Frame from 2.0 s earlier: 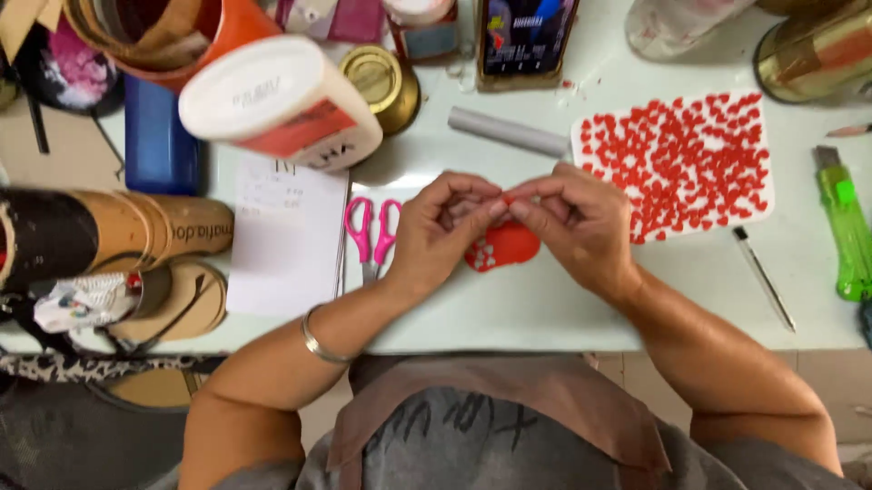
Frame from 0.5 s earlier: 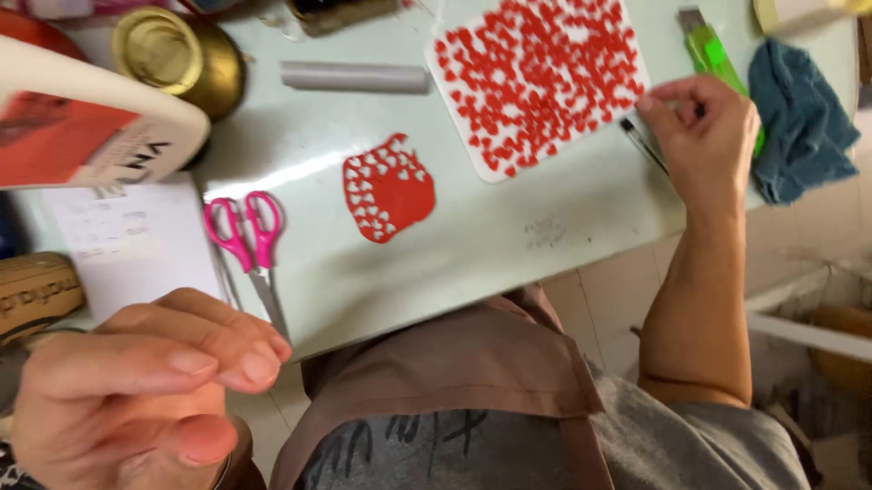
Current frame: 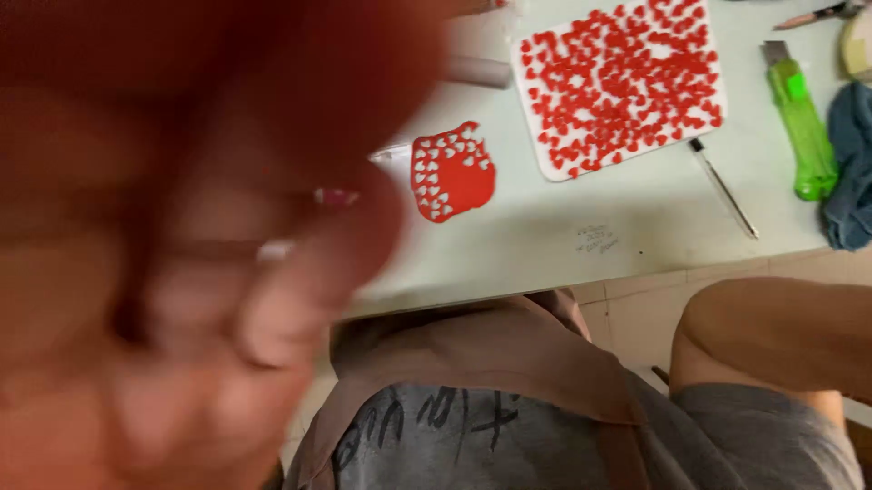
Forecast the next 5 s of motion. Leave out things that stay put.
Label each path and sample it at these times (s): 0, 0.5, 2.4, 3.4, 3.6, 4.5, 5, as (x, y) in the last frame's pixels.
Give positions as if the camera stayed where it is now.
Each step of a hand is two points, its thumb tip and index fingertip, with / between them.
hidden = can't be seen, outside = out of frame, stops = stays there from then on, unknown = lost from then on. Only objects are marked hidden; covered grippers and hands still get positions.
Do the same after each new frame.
small metal heart cutter: hidden hidden hidden hidden hidden (508, 175) (460, 160)

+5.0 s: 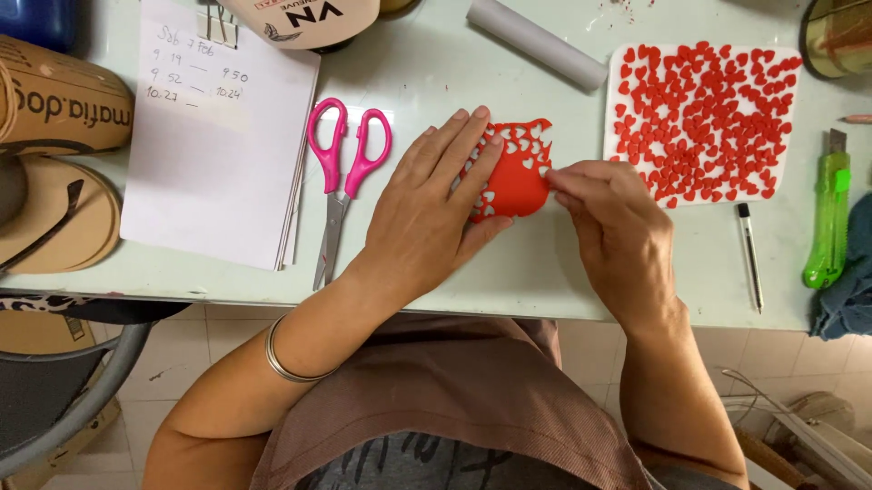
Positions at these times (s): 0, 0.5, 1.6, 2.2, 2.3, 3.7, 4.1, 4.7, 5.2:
small metal heart cutter: (545, 174) (543, 185) (585, 192) (551, 226) (554, 245) hidden (577, 289) (565, 246) (563, 244)
left hand: (514, 214)/(501, 142) (513, 215)/(499, 142) (519, 218)/(517, 155) (540, 245)/(552, 219) (550, 268)/(558, 240) unknown
right hand: (567, 191)/(555, 174) (553, 191)/(571, 190) (589, 203)/(596, 182) (554, 231)/(550, 216) (562, 253)/(561, 231) (739, 469)/(684, 379) (585, 290)/(599, 279) (585, 253)/(578, 235) (576, 250)/(566, 236)

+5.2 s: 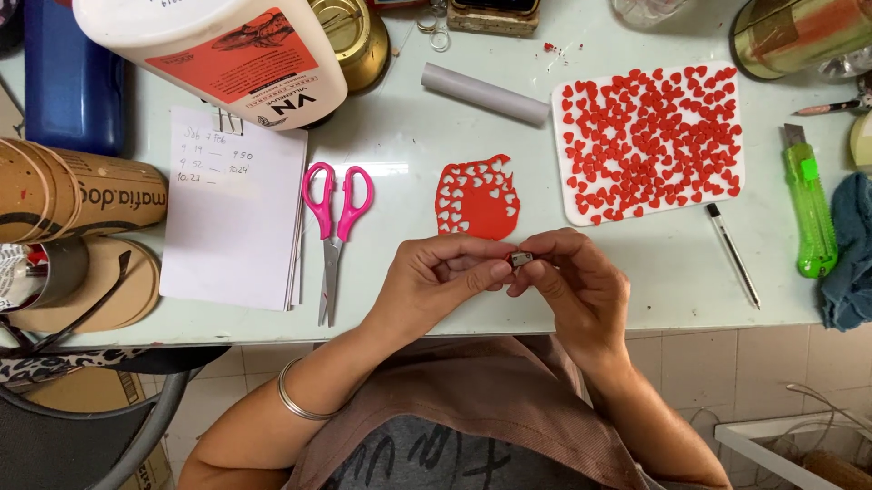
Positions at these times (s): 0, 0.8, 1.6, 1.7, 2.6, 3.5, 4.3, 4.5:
small metal heart cutter: (520, 259) hidden hidden hidden hidden hidden (467, 190) (465, 190)
small red clay heart: (510, 259) (518, 264) (609, 178) (603, 175) hidden hidden hidden hidden
left hand: (507, 271)/(513, 251) (515, 267)/(514, 256) (512, 276)/(511, 269) (509, 278)/(510, 271) (492, 282)/(498, 272) (460, 264)/(452, 225) stops
right hand: (535, 263)/(526, 252) (525, 267)/(525, 261) (618, 173)/(622, 178) (612, 175)/(615, 178) (657, 175)/(654, 169) (487, 193)/(474, 184) (484, 189)/(487, 188) (487, 188)/(481, 190)

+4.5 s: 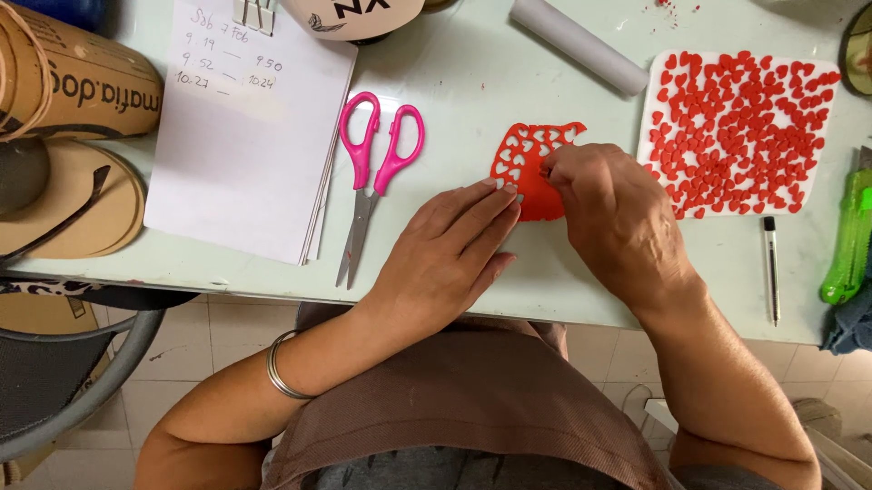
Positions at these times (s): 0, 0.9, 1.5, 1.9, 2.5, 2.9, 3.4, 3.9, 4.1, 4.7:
small metal heart cutter: (545, 170) (593, 207) hidden hidden hidden (644, 320) (633, 282) (627, 267) (641, 262) hidden
left hand: (512, 250)/(517, 207) (524, 248)/(527, 217) outside outside outside (616, 327)/(630, 300) (622, 297)/(629, 267) (611, 263)/(623, 251) (609, 256)/(616, 254) (610, 272)/(609, 259)
right hand: (572, 173)/(566, 175) (599, 218)/(638, 193) outside outside outside (666, 340)/(665, 307) (656, 295)/(646, 270) (646, 276)/(628, 258) (664, 266)/(635, 248) (623, 270)/(618, 256)

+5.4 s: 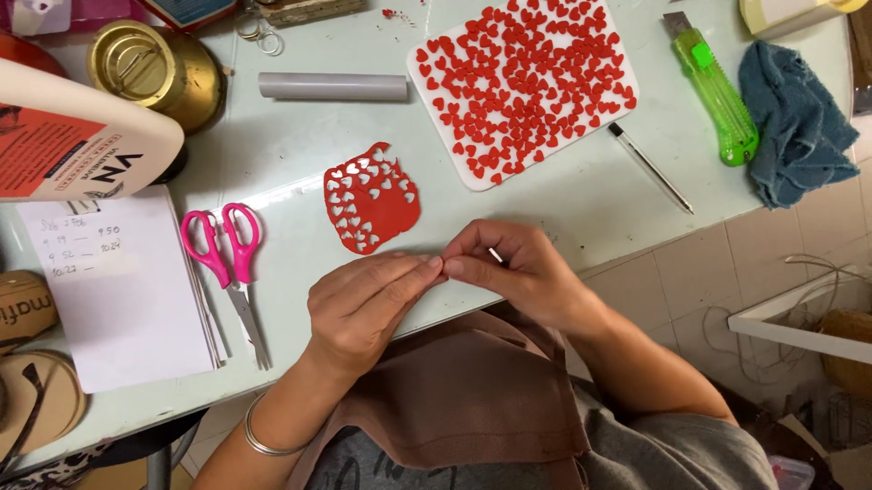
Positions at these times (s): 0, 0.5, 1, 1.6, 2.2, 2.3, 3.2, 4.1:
small metal heart cutter: hidden hidden hidden hidden hidden hidden (348, 220) (335, 257)
small red clay heart: (444, 271) (639, 74) (628, 67) hidden hidden hidden hidden hidden
left hand: (434, 272)/(440, 268) (429, 270)/(427, 260) (427, 268)/(426, 258) (349, 251)/(344, 243) (330, 258)/(321, 243) (329, 259)/(320, 244) (327, 257)/(323, 241) (340, 272)/(338, 244)
right hand: (440, 262)/(438, 262) (653, 72)/(647, 76) (638, 64)/(637, 65) (605, 134)/(586, 118) (377, 216)/(360, 211) (362, 216)/(346, 208) (360, 214)/(355, 215) (343, 264)/(348, 239)

